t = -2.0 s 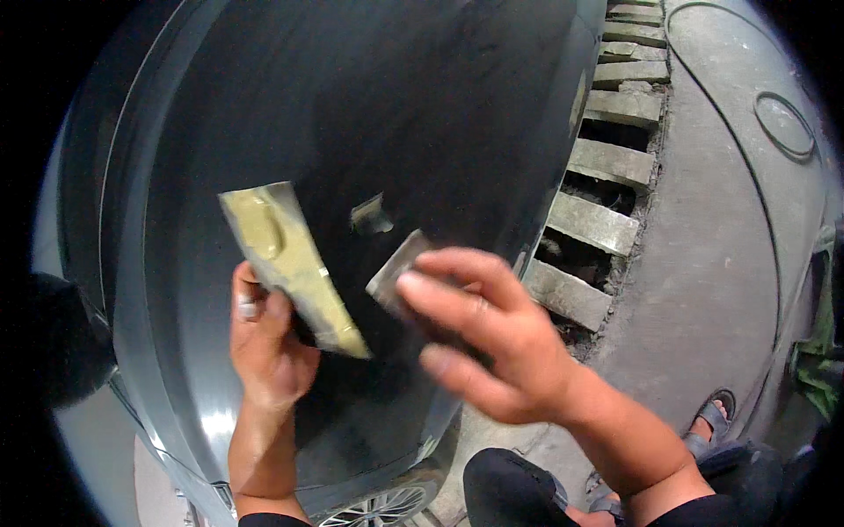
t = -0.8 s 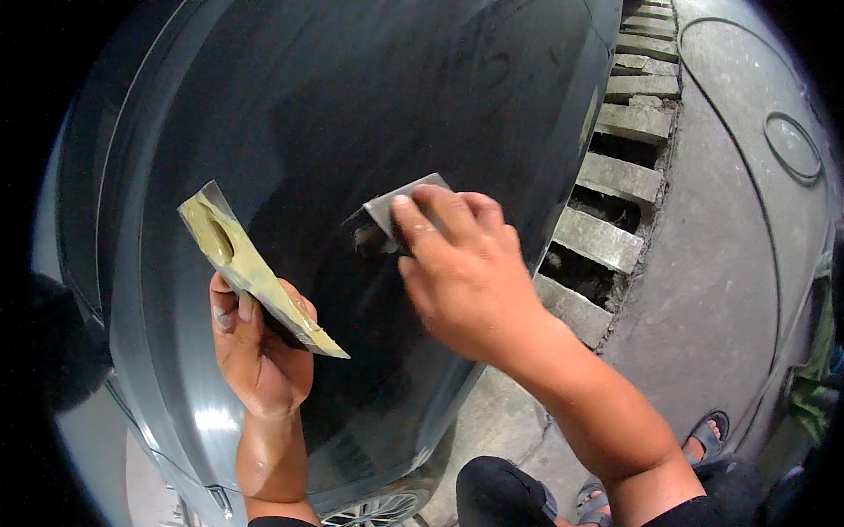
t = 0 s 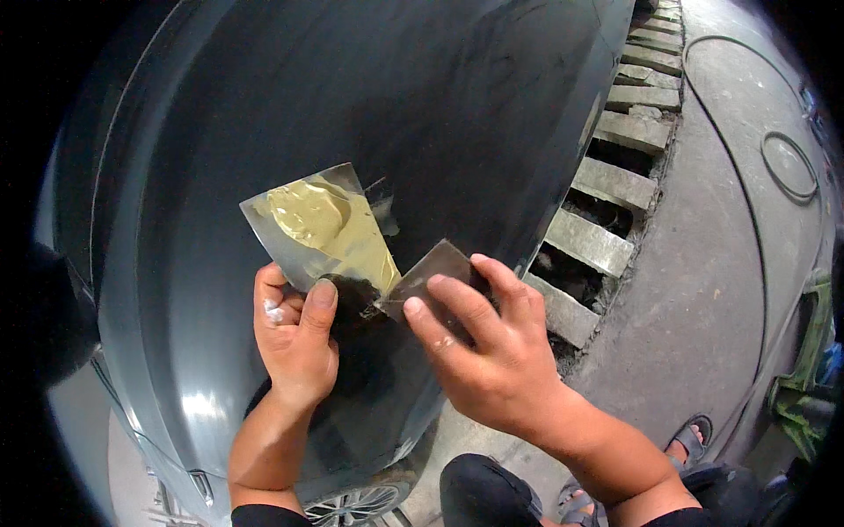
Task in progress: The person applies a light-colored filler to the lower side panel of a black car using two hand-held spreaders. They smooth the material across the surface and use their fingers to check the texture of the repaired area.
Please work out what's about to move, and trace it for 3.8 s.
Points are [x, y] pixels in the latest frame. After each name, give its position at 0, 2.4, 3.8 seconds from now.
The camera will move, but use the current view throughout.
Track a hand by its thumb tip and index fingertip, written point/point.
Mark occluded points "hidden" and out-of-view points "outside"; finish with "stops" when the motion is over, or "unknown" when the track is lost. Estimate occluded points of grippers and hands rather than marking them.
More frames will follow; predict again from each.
small metal spreader: [435, 290] [522, 318] [538, 301]
right hand: [450, 344]/[424, 309] [519, 337]/[503, 325] [534, 320]/[520, 308]

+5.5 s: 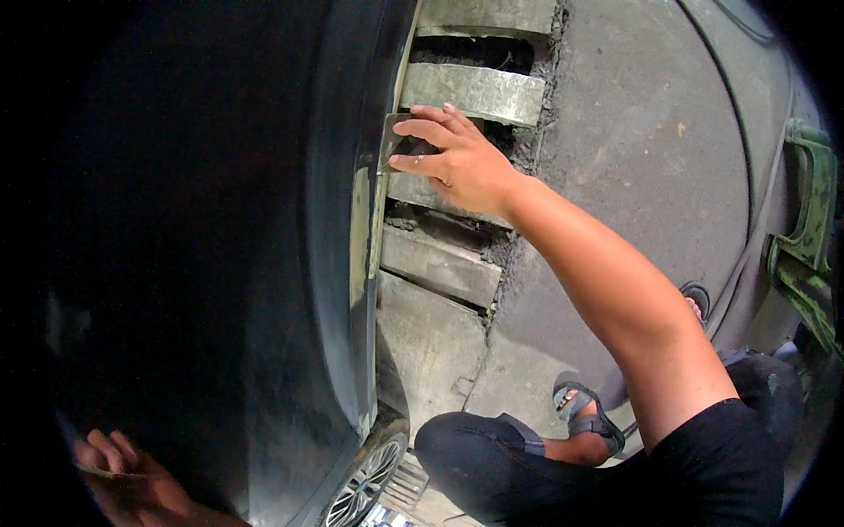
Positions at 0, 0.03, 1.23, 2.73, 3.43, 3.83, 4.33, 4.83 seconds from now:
small metal spreader: [415, 144] [415, 144] [427, 148] [409, 252] [410, 233] [408, 244] [403, 278] [404, 274]
left hand: [99, 476]/[83, 438] [103, 482]/[83, 438] [114, 491]/[84, 435] unknown
right hand: [433, 170]/[397, 162] [433, 170]/[397, 163] [443, 184]/[409, 158] [422, 283]/[389, 264] [421, 282]/[395, 256] [418, 293]/[393, 266] [416, 309]/[387, 286] [423, 297]/[391, 281]

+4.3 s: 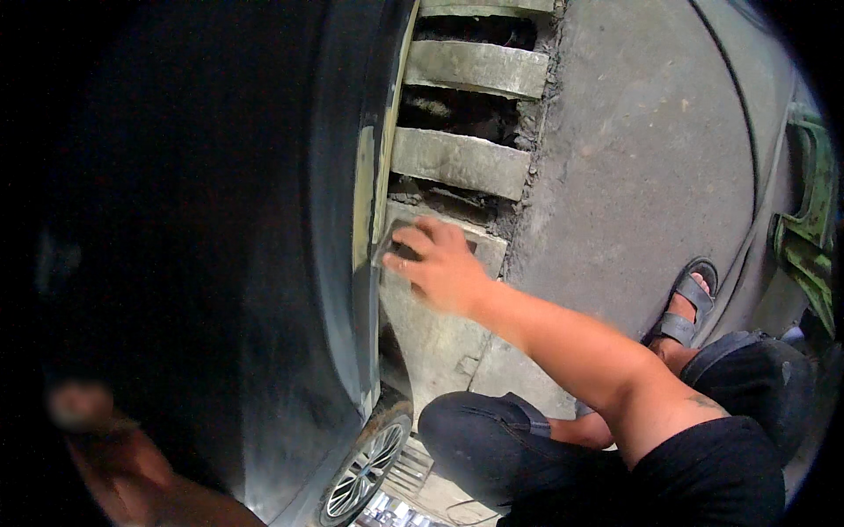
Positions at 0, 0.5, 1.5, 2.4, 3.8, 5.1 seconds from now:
large metal spreader with yellow filler: hidden hidden [92, 431] [99, 439] [103, 447] [109, 448]
small metal spreader: [406, 246] [408, 241] [418, 180] [424, 111] [431, 90] [422, 107]
right hand: [420, 278]/[391, 253] [427, 266]/[394, 247] [436, 200]/[406, 179] [437, 149]/[406, 124] [449, 120]/[408, 105] [440, 136]/[398, 114]

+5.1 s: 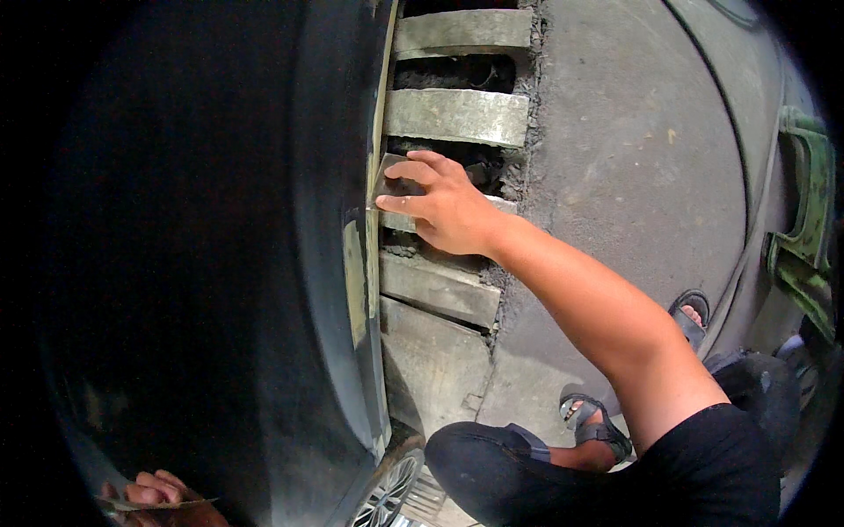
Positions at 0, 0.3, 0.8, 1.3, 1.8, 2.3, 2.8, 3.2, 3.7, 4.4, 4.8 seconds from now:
small metal spreader: [405, 183] [406, 134] [408, 139] [411, 126] [421, 142] [421, 121] [410, 90] [416, 70] [414, 144] [413, 108] [404, 155]
left hand: [158, 515]/[128, 486] [149, 511]/[128, 478] [147, 507]/[136, 486] outside/[112, 494] [147, 524]/[116, 492] [153, 522]/[122, 492] outside/[112, 491] outside/[118, 496] outside/[117, 491] outside/[113, 490] outside/[120, 497]
right hand: [426, 209]/[382, 196] [428, 171]/[388, 153] [432, 172]/[389, 159] [431, 150]/[390, 144] [440, 160]/[398, 153] [441, 136]/[398, 130] [435, 115]/[393, 109] [434, 104]/[394, 82] [434, 173]/[397, 152] [428, 150]/[393, 124] [418, 190]/[385, 166]

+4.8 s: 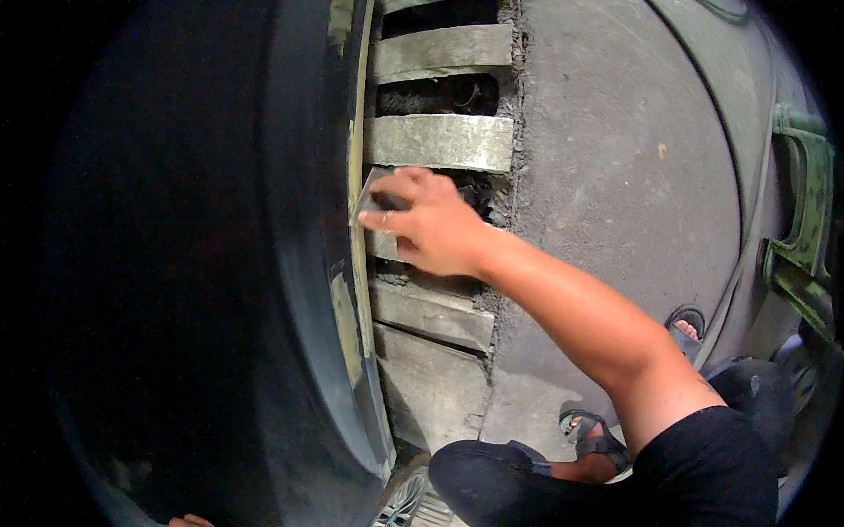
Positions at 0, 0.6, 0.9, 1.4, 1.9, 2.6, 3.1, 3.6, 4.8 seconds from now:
large metal spreader with yellow filler: hidden hidden hidden hidden hidden outside [175, 406] [172, 371] [170, 370]
small metal spreader: [385, 198] [391, 133] [386, 146] [387, 170] [388, 166] [390, 216] [327, 382] [374, 125] [375, 191]
left hand: outside outside outside outside outside outside/[148, 509] [176, 447]/[146, 395] [167, 409]/[141, 360] [169, 409]/[143, 359]
right hand: [402, 232]/[366, 212] [405, 177]/[372, 154] [404, 179]/[367, 157] [409, 196]/[367, 173] [410, 195]/[370, 173] [409, 282]/[374, 234] [375, 422]/[330, 418] [379, 168]/[368, 130] [375, 214]/[363, 181]

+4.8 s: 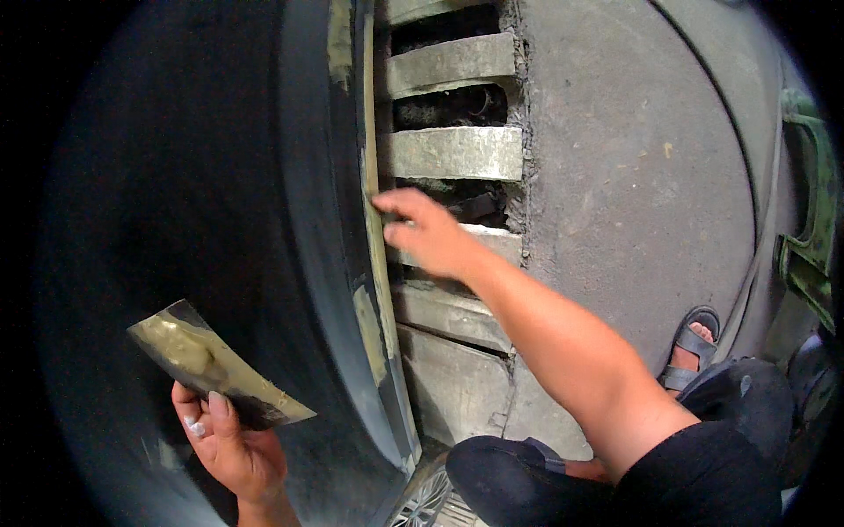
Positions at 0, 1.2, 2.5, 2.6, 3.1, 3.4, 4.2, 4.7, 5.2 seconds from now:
large metal spreader with yellow filler: [215, 369] [215, 359] [216, 338] [216, 336] [214, 340] [216, 343] [220, 334] [228, 352] [231, 354]
small metal spreader: [389, 211] [394, 213] [411, 316] [412, 319] [442, 348] [414, 348] [404, 250] [398, 157] [405, 166]
left hand: [213, 400]/[192, 361] [209, 395]/[189, 359] [208, 381]/[189, 344] [208, 380]/[191, 342] [196, 376]/[182, 343] [191, 382]/[182, 345] [210, 383]/[187, 348] [224, 390]/[203, 355] [229, 391]/[204, 355]
right hand: [391, 231]/[378, 202] [394, 234]/[389, 206] [418, 346]/[393, 325] [419, 350]/[393, 329] [438, 368]/[443, 342] [397, 347]/[414, 343] [430, 314]/[437, 298] [395, 185]/[394, 153] [407, 193]/[402, 165]

